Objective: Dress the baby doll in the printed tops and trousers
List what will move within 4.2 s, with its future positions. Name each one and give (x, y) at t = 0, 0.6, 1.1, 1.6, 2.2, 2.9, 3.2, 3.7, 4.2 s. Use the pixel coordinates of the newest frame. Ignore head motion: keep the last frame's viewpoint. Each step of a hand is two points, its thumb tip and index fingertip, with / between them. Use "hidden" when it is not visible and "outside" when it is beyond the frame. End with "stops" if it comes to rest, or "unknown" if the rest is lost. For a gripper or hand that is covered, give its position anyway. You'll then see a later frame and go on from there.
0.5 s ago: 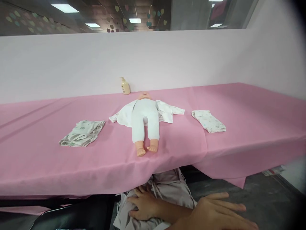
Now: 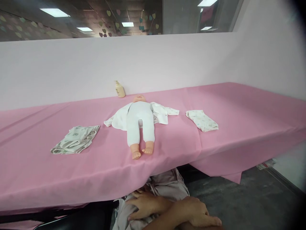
white printed baby trousers: (202, 120) (198, 119) (178, 154) (154, 181) (152, 182) (155, 173) (144, 143) (143, 128) (140, 135)
right hand: (133, 228)/(125, 207) (200, 127)/(200, 120) (171, 165)/(164, 158) (155, 218)/(154, 172) (160, 171)/(156, 168) (168, 155)/(168, 148) (156, 106)/(156, 100) (135, 113)/(134, 109) (127, 117)/(128, 119)

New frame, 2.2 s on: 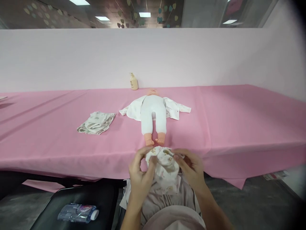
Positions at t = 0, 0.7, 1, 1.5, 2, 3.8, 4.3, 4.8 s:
white printed baby trousers: (164, 166) (169, 159) (160, 131) (154, 120) (152, 126) (155, 127) (154, 129) (156, 129)
left hand: (152, 156)/(151, 148) (149, 157)/(156, 157) (132, 109)/(138, 108) (142, 108)/(143, 104) (147, 112)/(146, 111) (146, 109)/(148, 110) unknown
right hand: (175, 156)/(171, 153) (185, 143)/(185, 137) (179, 98)/(179, 93) (149, 105)/(148, 101) (143, 108)/(143, 109) (148, 109)/(153, 112) (148, 107)/(149, 109) (150, 106)/(147, 107)

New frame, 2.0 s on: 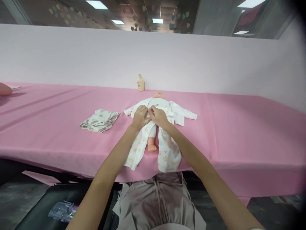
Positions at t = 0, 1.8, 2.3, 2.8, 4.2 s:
white printed baby trousers: (155, 130) (159, 132) (157, 133) (160, 134) (163, 132)
right hand: (148, 111)/(148, 112) (154, 112)/(158, 116) (154, 110)/(154, 112) (156, 109)/(153, 110) (152, 118)/(151, 112)

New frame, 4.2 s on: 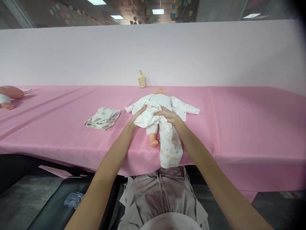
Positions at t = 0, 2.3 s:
white printed baby trousers: (164, 127) (163, 121)
baby doll with white cloth body: (159, 105) (152, 114)
left hand: (148, 105)/(154, 107) (147, 111)/(147, 107)
right hand: (152, 113)/(151, 107) (147, 103)/(155, 100)

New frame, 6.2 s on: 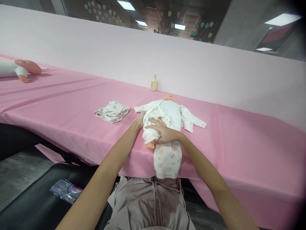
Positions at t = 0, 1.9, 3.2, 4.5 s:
white printed baby trousers: (162, 142) (163, 136) (164, 136) (162, 132)
left hand: (152, 110)/(154, 114) (161, 113)/(164, 111) (165, 123)/(165, 118) (164, 120)/(165, 119)
right hand: (154, 144)/(145, 128) (160, 124)/(160, 119) (165, 115)/(164, 117) (164, 123)/(162, 115)

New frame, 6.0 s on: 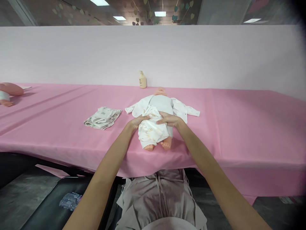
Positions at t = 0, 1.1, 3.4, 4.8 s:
left hand: (152, 118)/(155, 117) (154, 119)/(156, 118) (152, 124)/(157, 116) (152, 121)/(156, 117)

